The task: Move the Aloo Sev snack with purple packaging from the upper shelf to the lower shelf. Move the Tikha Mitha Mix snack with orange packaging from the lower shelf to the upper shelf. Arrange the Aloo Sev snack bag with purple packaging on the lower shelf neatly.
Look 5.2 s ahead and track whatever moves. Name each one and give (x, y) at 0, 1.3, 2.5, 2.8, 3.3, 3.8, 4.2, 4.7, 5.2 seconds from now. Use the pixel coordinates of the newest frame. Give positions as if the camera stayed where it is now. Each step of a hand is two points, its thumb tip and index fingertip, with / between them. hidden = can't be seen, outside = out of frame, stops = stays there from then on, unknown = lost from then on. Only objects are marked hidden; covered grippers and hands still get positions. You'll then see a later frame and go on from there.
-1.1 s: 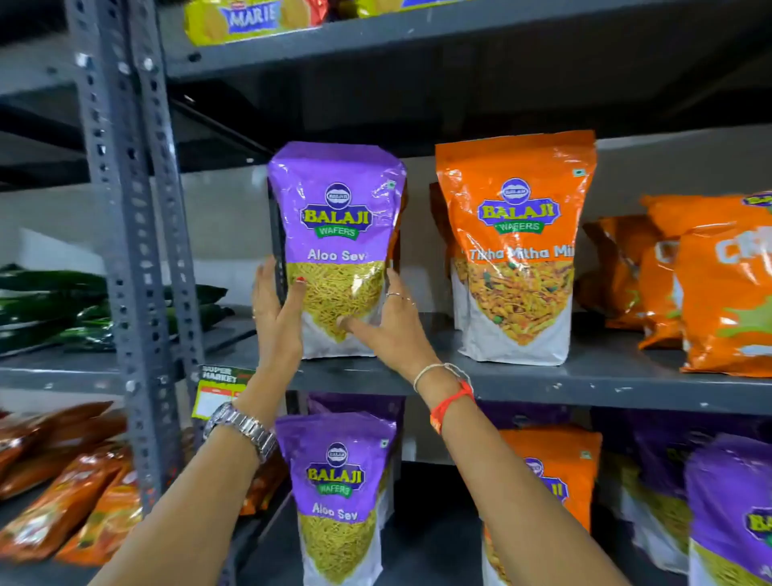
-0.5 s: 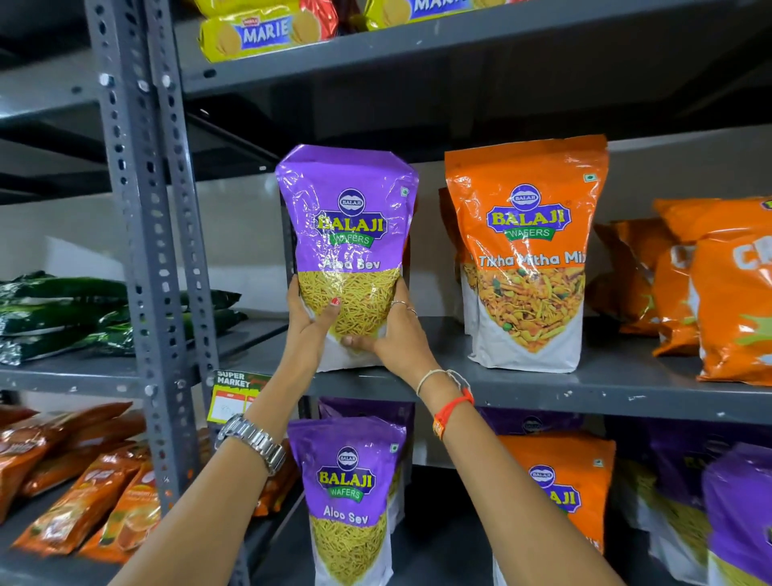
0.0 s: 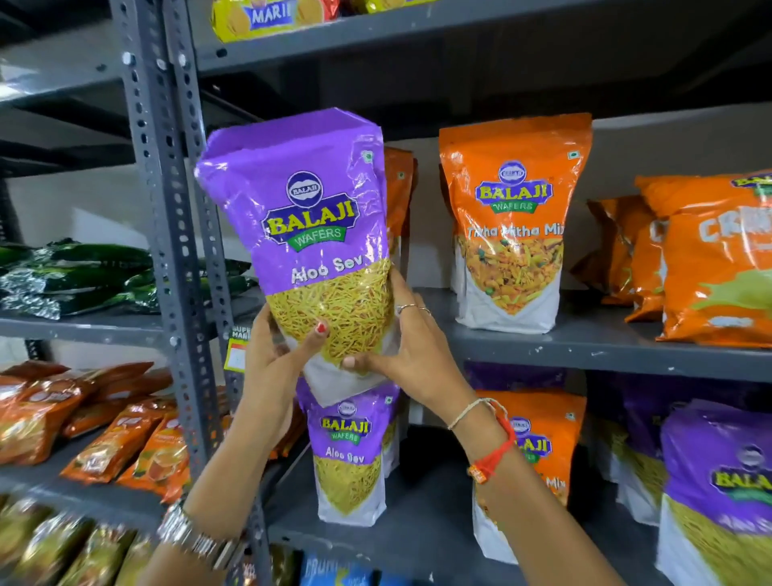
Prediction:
purple Aloo Sev snack bag: (314, 256) (408, 450) (408, 459) stops
orange Tikha Mitha Mix snack bag: (538, 462) (538, 462) (527, 480) (477, 404) (348, 212) (344, 218) (349, 227) (349, 279) (349, 279)
left hand: (330, 326)/(306, 297) (427, 510)/(384, 490) (493, 505)/(487, 481) (442, 444)/(441, 425) (313, 240)/(315, 237) (334, 250)/(312, 228) (337, 262)/(313, 233) (339, 372)/(335, 355) (383, 486)/(395, 485)
right hand: (336, 360)/(385, 264) (429, 522)/(439, 474) (518, 551)/(557, 527) (478, 495)/(515, 455) (346, 287)/(389, 261) (332, 259)/(367, 243) (337, 265)/(377, 247) (417, 398)/(419, 382) (418, 486)/(448, 448)

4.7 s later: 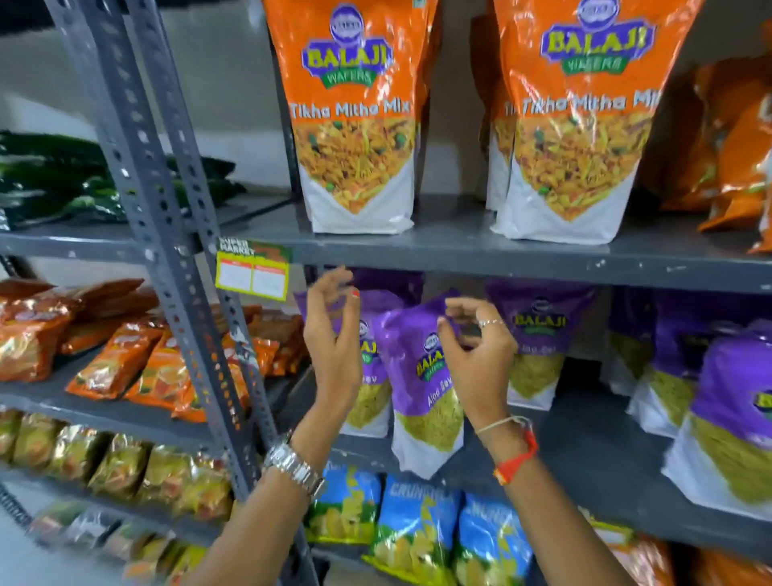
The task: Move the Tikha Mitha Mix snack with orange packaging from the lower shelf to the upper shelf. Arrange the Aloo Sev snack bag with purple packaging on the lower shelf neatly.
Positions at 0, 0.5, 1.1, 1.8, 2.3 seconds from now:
purple Aloo Sev snack bag: (426, 387) (424, 378) (459, 369) (545, 386) (542, 380)
left hand: (353, 292)/(346, 272) (399, 406)/(410, 404) (441, 411)/(428, 387) (513, 421)/(505, 404) (518, 429)/(498, 406)
right hand: (443, 320)/(448, 303) (434, 405)/(462, 367) (451, 415)/(480, 379) (527, 428)/(565, 416) (537, 458)/(575, 423)

